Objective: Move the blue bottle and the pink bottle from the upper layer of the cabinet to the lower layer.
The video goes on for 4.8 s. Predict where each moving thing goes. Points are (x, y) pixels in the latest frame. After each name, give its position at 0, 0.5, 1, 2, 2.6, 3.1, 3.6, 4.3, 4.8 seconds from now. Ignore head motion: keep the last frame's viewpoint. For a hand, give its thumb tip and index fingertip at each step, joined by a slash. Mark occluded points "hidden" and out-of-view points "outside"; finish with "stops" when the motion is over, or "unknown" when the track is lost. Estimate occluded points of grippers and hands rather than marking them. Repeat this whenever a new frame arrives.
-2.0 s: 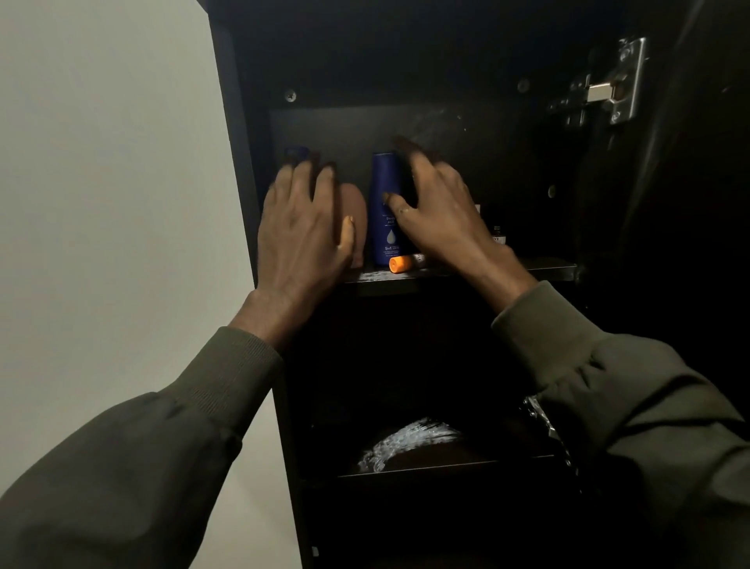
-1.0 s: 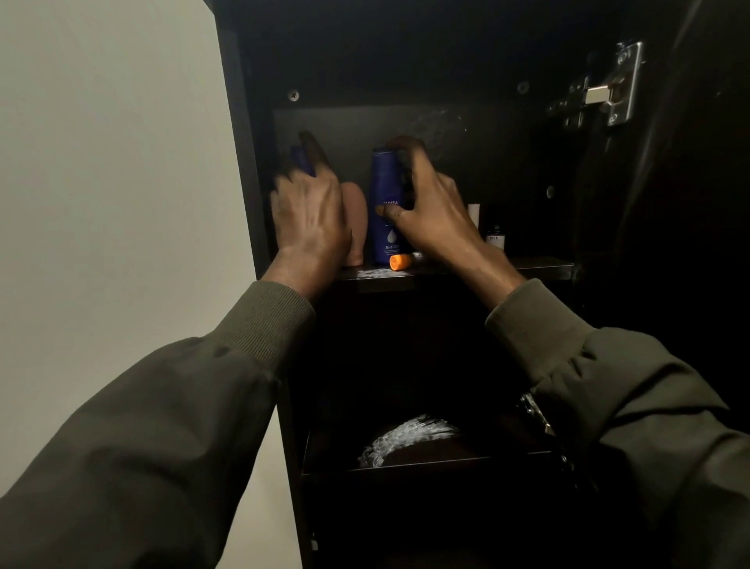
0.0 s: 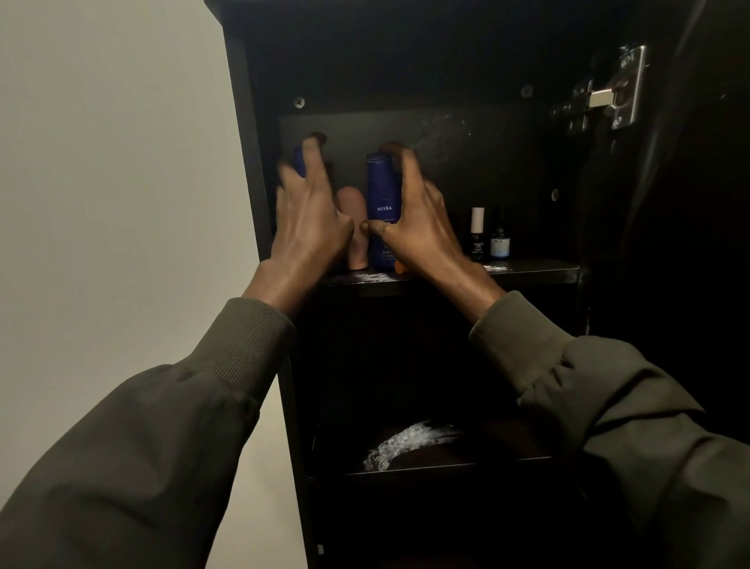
blue Nivea lotion bottle: (301, 170) (322, 203) (326, 202) (294, 206) (298, 345) (314, 467) outside outside outside
blue Nivea lotion bottle: (382, 212) (386, 214) (377, 212) (380, 219) (389, 346) (404, 459) outside outside outside
pink rounded bottle: (354, 228) (354, 228) (352, 227) (337, 236) (344, 376) (359, 491) outside outside outside
left hand: (339, 196)/(316, 132) (343, 198)/(318, 191) (352, 210)/(316, 192) (342, 207)/(296, 173) (350, 332)/(301, 297) (364, 457)/(320, 420) outside outside outside
right hand: (363, 226)/(388, 150) (371, 221)/(392, 152) (362, 220)/(379, 151) (358, 229)/(396, 136) (372, 362)/(404, 264) (391, 487)/(405, 397) outside/(407, 565) outside outside

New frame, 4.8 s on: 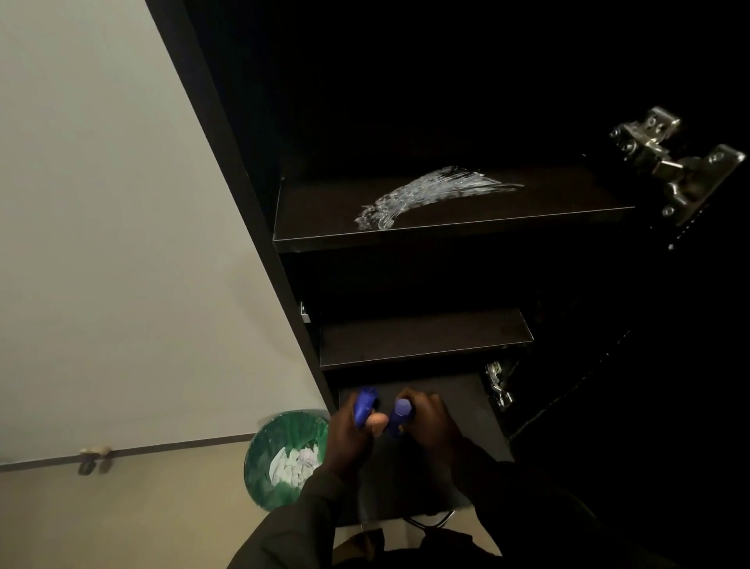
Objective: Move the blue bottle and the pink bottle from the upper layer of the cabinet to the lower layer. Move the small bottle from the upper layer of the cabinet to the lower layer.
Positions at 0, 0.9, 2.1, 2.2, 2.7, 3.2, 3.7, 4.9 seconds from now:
blue Nivea lotion bottle: (364, 408) (353, 407) (349, 426) (349, 426) (351, 432) stops
left hand: (385, 421)/(376, 409) (368, 422)/(362, 395) (350, 445)/(350, 433) (349, 445)/(349, 430) (340, 431)/(345, 399) (373, 295)/(392, 274) outside outside
right hand: (402, 423)/(401, 414) (369, 418)/(367, 378) (351, 438)/(352, 430) unknown

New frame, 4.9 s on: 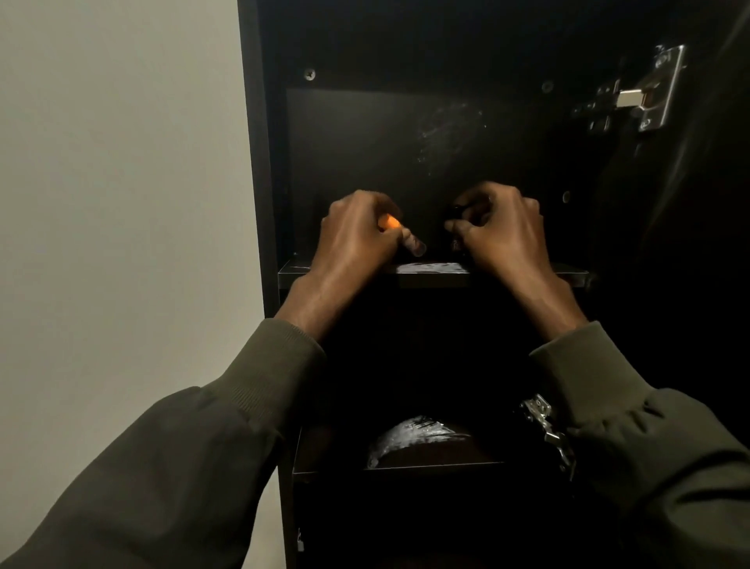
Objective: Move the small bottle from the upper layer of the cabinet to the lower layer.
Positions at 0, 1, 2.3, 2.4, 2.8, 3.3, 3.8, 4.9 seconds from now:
small tube with orange cap: (402, 235) (372, 484) outside outside outside outside outside hidden
dark red nail polish bottle: (457, 232) (395, 489) outside outside outside hidden hidden outside
left hand: (403, 227)/(398, 210) (380, 479)/(379, 435) outside outside outside outside outside outside
right hand: (451, 218)/(460, 199) (393, 479)/(394, 448) outside outside outside outside outside outside

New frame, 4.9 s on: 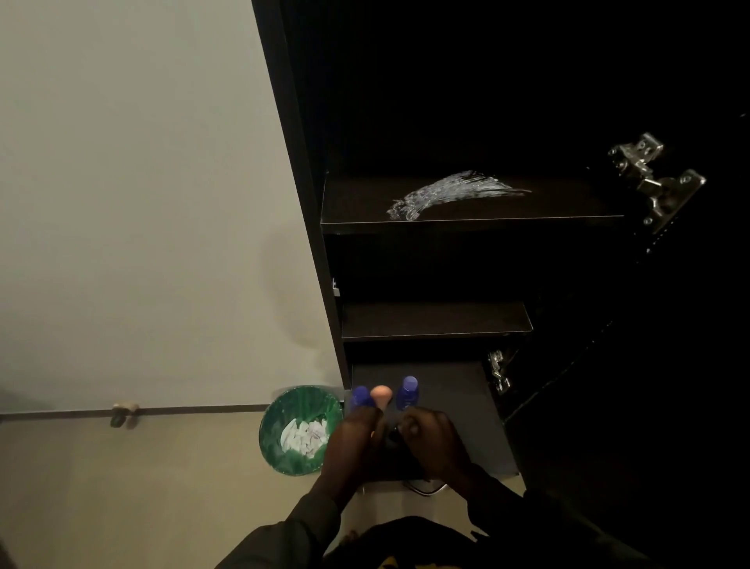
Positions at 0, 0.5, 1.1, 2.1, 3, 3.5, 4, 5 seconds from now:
black nail polish with white cap: hidden outside outside outside (409, 267) (393, 423) (378, 454) (377, 454)
black-capped nail polish with pale label: hidden outside outside outside (430, 273) (406, 423) (402, 448) (393, 454)
left hand: (387, 427)/(382, 422) (413, 265)/(426, 265) unknown
right hand: (405, 425)/(405, 433) (456, 268)/(454, 249) outside outside (427, 287)/(425, 251) (403, 431)/(397, 419) (401, 457)/(397, 450) (384, 453)/(383, 446)

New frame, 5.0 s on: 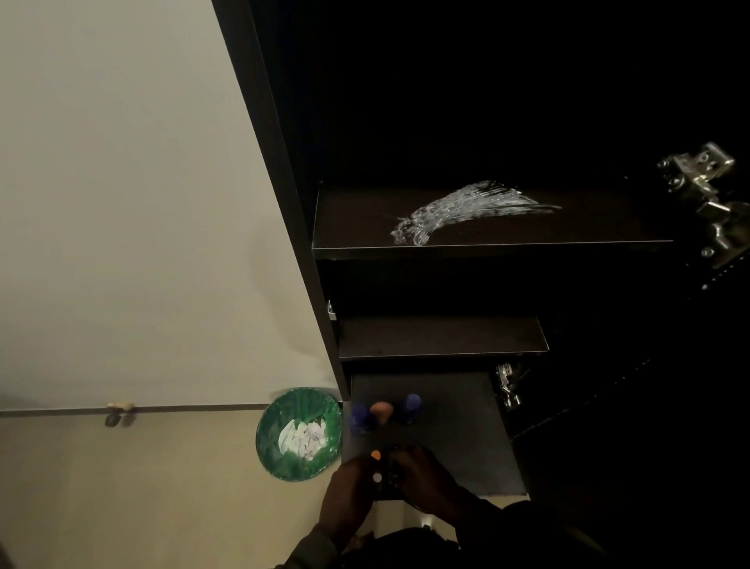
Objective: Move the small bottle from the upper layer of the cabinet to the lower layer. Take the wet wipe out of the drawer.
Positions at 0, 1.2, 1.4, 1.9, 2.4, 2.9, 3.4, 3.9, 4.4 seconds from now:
dark drawer with metal handle: (428, 510) (428, 510) (428, 510) (428, 510) (428, 510) (428, 510) (429, 503) (431, 502) (437, 538)
left hand: (387, 475)/(391, 477) (388, 483)/(391, 480) (383, 486)/(386, 495) (335, 464)/(339, 426) (395, 518)/(397, 521) (405, 517)/(407, 524) (422, 533)/(419, 500) (424, 553)/(427, 529) outside
right hand: (384, 475)/(383, 466) (401, 484)/(395, 466) (400, 482)/(396, 461) (409, 491)/(403, 463) (444, 540)/(444, 513) (435, 530)/(435, 496) (444, 538)/(433, 498) (441, 557)/(428, 510) (449, 551)/(446, 533)

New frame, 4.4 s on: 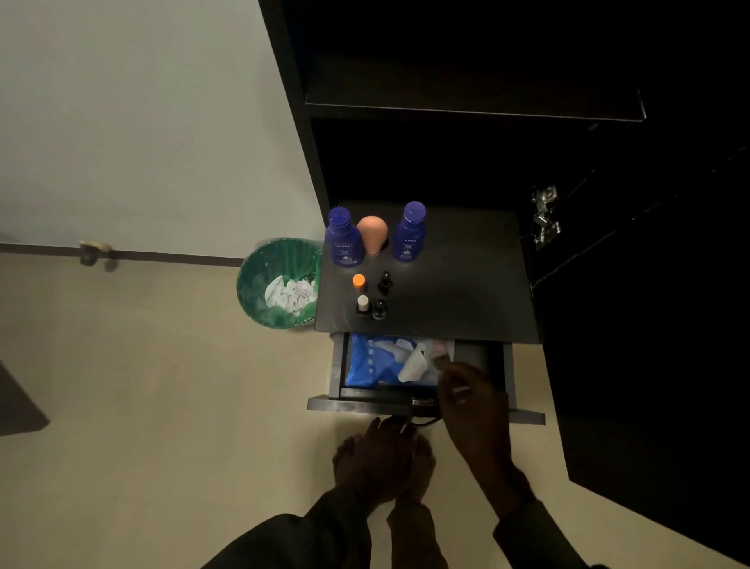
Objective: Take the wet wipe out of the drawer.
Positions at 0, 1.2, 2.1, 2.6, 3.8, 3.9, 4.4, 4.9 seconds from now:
left hand: (424, 453)/(420, 431) (379, 396)/(366, 364) (384, 399)/(367, 367) (382, 387)/(380, 353) (382, 376)/(376, 359) (383, 376)/(377, 356) (382, 375)/(375, 353) (380, 376)/(376, 350)
right hand: (437, 388)/(437, 371) (387, 374)/(389, 364) (397, 380)/(396, 369) (400, 383)/(402, 371) (397, 390)/(396, 370) (396, 389)/(396, 365) (392, 392)/(393, 372) (395, 383)/(395, 367)

